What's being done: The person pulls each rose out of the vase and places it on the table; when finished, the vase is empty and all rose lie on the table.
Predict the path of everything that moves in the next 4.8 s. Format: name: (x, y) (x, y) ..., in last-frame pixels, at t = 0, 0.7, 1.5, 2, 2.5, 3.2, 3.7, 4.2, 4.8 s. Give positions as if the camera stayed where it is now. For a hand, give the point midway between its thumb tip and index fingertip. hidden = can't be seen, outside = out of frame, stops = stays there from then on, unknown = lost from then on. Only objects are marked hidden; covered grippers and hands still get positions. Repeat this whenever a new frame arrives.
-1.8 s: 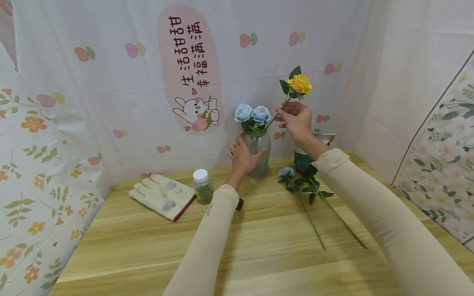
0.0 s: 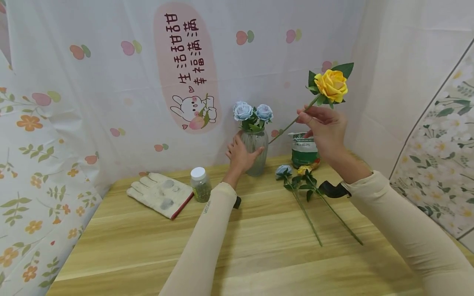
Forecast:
yellow rose: (316, 99) (305, 119) (288, 151) (282, 162) (279, 167) (277, 175) (275, 182) (275, 187) (274, 188)
right hand: (304, 110) (298, 135) (290, 163) (284, 173) (282, 177) (282, 180) (280, 185) (279, 190) (279, 190)

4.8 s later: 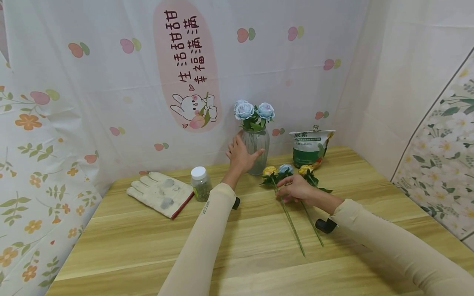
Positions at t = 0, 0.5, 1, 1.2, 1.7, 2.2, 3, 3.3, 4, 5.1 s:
right hand: (280, 190) (278, 190) (280, 189) (281, 188) (282, 182) (277, 169) (272, 144) (271, 137) (268, 122) (264, 125)

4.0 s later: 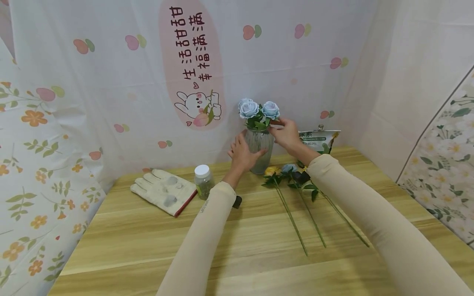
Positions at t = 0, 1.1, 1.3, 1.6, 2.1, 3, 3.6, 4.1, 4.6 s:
light blue rose: (269, 118) (269, 119) (269, 120) (269, 119) (269, 119) (271, 117) (276, 114) (279, 110) (286, 105)
right hand: (273, 121) (268, 124) (269, 124) (269, 123) (267, 124) (269, 122) (272, 120) (272, 119) (279, 111)

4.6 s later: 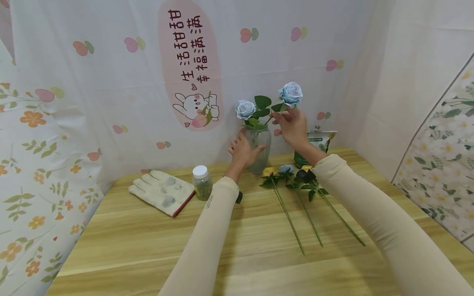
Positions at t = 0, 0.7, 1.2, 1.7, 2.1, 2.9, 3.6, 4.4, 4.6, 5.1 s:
light blue rose: (283, 106) (291, 107) (300, 110) (316, 112) (336, 116) (346, 125) (333, 139) (336, 155) (337, 161) (336, 176)
right hand: (276, 112) (285, 109) (292, 109) (304, 113) (319, 119) (336, 133) (336, 146) (342, 159) (342, 163) (343, 175)

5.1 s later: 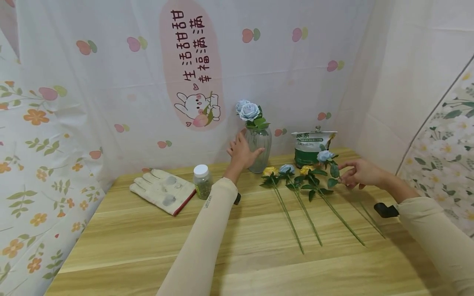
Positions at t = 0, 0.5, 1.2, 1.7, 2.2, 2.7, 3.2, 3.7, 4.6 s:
right hand: (343, 175) (343, 181) (343, 179) (334, 169) (312, 161) (289, 151) (270, 137) (259, 131) (256, 127)

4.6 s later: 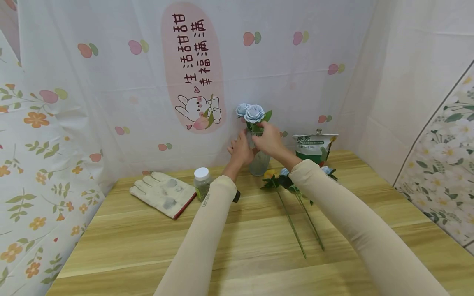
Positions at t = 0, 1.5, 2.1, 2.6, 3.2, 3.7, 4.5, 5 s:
light blue rose: (256, 123) (264, 122) (269, 120) (271, 115) (275, 113) (278, 113) (281, 114) (282, 114)
right hand: (257, 129) (264, 122) (269, 122) (270, 119) (270, 119) (270, 121) (273, 118) (273, 117)

